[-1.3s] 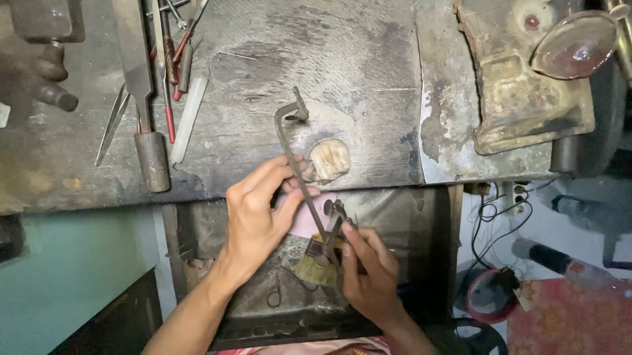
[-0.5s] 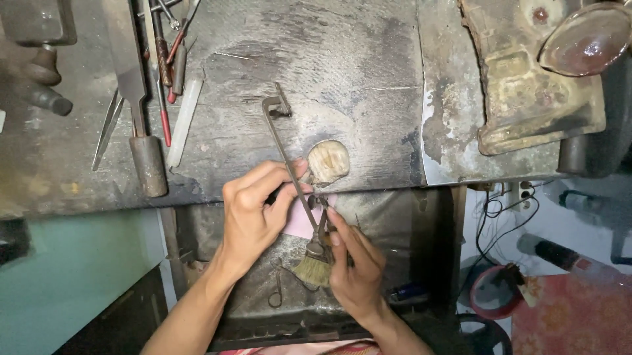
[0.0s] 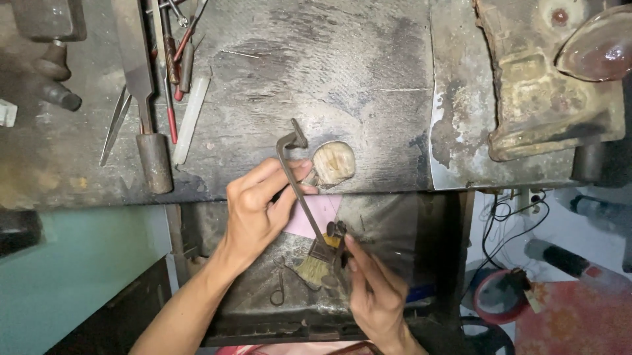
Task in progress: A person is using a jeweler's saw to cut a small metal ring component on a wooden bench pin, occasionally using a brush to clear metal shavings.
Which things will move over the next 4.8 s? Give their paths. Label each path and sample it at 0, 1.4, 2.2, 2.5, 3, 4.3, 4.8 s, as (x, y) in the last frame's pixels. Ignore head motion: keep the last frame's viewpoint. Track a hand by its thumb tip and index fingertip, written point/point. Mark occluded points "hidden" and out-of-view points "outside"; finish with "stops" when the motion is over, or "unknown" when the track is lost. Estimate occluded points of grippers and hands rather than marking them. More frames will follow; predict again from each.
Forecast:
jeweler's saw: (304, 205) (301, 202) (306, 207) (301, 212) (291, 183) (297, 208) (285, 189)
left hand: (304, 179)/(308, 166) (306, 180)/(310, 166) (304, 180)/(311, 169) (299, 178)/(306, 172) (296, 177)/(305, 177) (316, 188)/(310, 169) (317, 185)/(311, 169)
right hand: (355, 260)/(352, 240) (347, 255)/(341, 232) (348, 258)/(345, 235) (349, 267)/(346, 243) (338, 231)/(332, 204) (351, 255)/(346, 233) (340, 237)/(331, 213)

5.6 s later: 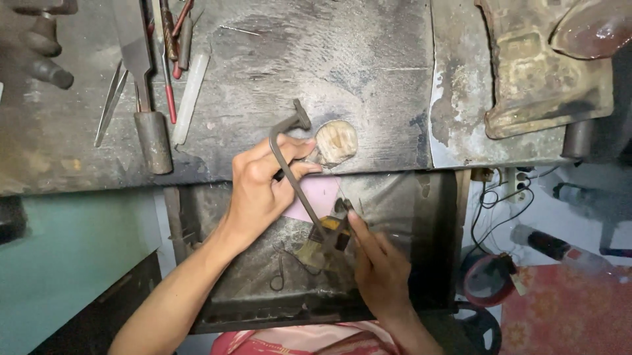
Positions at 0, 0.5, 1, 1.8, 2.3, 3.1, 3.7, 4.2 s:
jeweler's saw: (300, 193) (289, 171) (295, 186) (286, 169) (294, 183) (299, 190) (299, 192) (292, 175)
right hand: (358, 240)/(354, 219) (344, 213)/(338, 192) (355, 238)/(347, 212) (345, 211)/(338, 188) (355, 234)/(348, 210) (355, 237)/(351, 215) (355, 245)/(352, 221) (345, 217)/(338, 193)

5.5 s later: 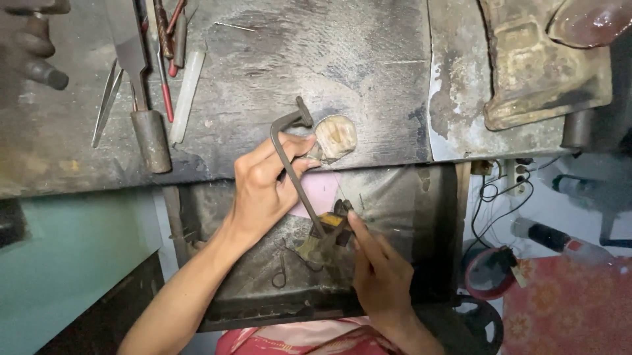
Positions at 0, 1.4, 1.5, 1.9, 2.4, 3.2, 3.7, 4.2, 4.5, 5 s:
jeweler's saw: (300, 190) (298, 187) (292, 170) (285, 158) (297, 182) (300, 186) (283, 153) (297, 185) (290, 167) (299, 184)
right hand: (360, 243)/(353, 219) (357, 240)/(352, 216) (344, 215)/(338, 191) (345, 202)/(333, 176) (353, 230)/(347, 206) (354, 238)/(350, 213) (342, 203)/(332, 175) (354, 241)/(350, 212) (346, 219)/(338, 192) (356, 233)/(352, 210)

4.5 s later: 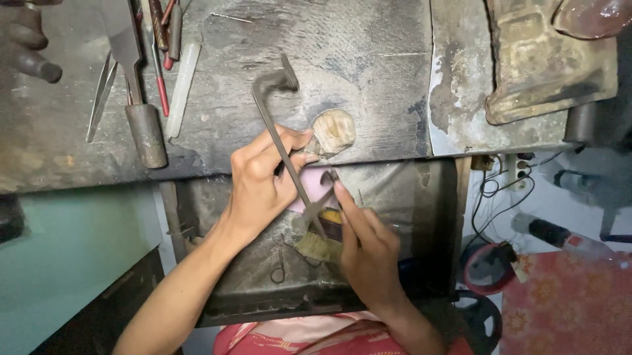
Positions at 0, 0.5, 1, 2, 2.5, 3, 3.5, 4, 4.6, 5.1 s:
jeweler's saw: (287, 163) (296, 179) (280, 151) (291, 171) (282, 150) (293, 176) (285, 156) (287, 165) (284, 154) (291, 171)
right hand: (345, 215)/(336, 188) (354, 229)/(350, 205) (342, 194)/(330, 167) (343, 223)/(338, 196) (334, 203)/(330, 174) (345, 232)/(343, 203) (339, 206)/(333, 180) (345, 206)/(332, 178) (341, 201)/(333, 175) (342, 223)/(337, 193)

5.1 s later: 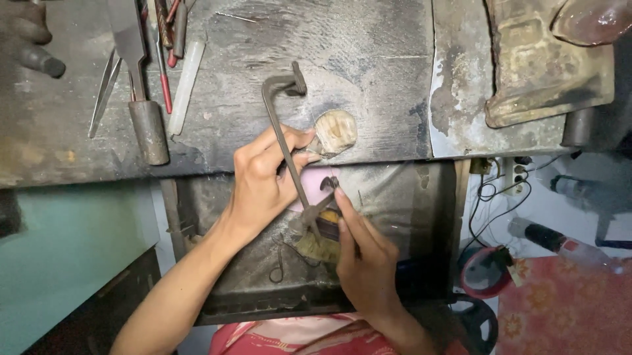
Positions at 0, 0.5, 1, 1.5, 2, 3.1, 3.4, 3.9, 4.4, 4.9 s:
jeweler's saw: (292, 170) (287, 155) (290, 161) (292, 170) (285, 153) (345, 163) (369, 164) (379, 162) (383, 166) (387, 134)
small silver ring: (315, 146) (316, 145) (315, 145) (315, 144) (315, 145) (301, 137) (302, 140) (301, 146) (303, 162) (300, 174)
left hand: (313, 149)/(309, 135) (311, 150)/(309, 137) (313, 149)/(308, 140) (310, 147)/(307, 139) (307, 147)/(307, 141) (305, 146)/(293, 139) (304, 146)/(291, 143) (314, 157)/(292, 148) (318, 174)/(293, 159) (317, 180)/(293, 176)
right hand: (342, 222)/(337, 193) (336, 207)/(332, 180) (339, 213)/(335, 184) (339, 218)/(336, 189) (338, 203)/(331, 176) (374, 226)/(380, 201) (387, 221)/(390, 197) (392, 225)/(395, 200) (387, 222)/(395, 195) (425, 184)/(444, 162)

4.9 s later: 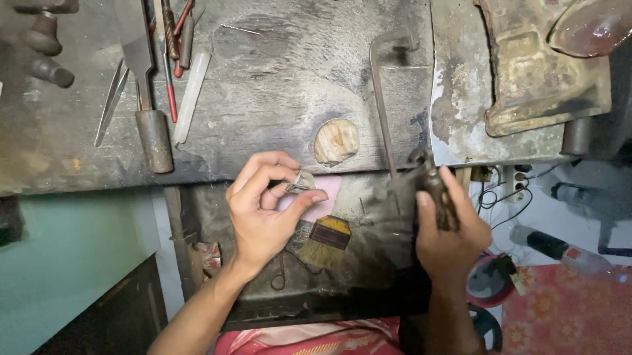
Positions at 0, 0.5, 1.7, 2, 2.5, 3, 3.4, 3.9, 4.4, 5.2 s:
jeweler's saw: (388, 143) (381, 112) stops
small silver ring: (303, 182) (306, 195) (308, 211) (310, 213) (308, 214) (312, 213) (316, 213) (312, 207) stops
flat brush with yellow stub handle: (327, 241) (327, 241) (324, 248) (344, 254) (355, 205) (340, 214) (377, 192) (340, 234) (330, 253) (330, 253)
left hand: (320, 189)/(297, 185) (325, 201)/(308, 202) (316, 221)/(310, 219) (318, 223)/(308, 220) (322, 225)/(304, 219) (316, 216)/(304, 204) (314, 220)/(303, 194) (316, 215)/(311, 191) (319, 214)/(315, 204) (318, 215)/(316, 202)
right hand: (427, 193)/(445, 171) (432, 160)/(444, 139) (327, 271)/(331, 227) (347, 258)/(349, 232) (367, 208)/(391, 186) (352, 217)/(367, 198) (388, 192)/(401, 173) (354, 219)/(348, 220) (310, 198)/(311, 207) (372, 228)/(366, 225)

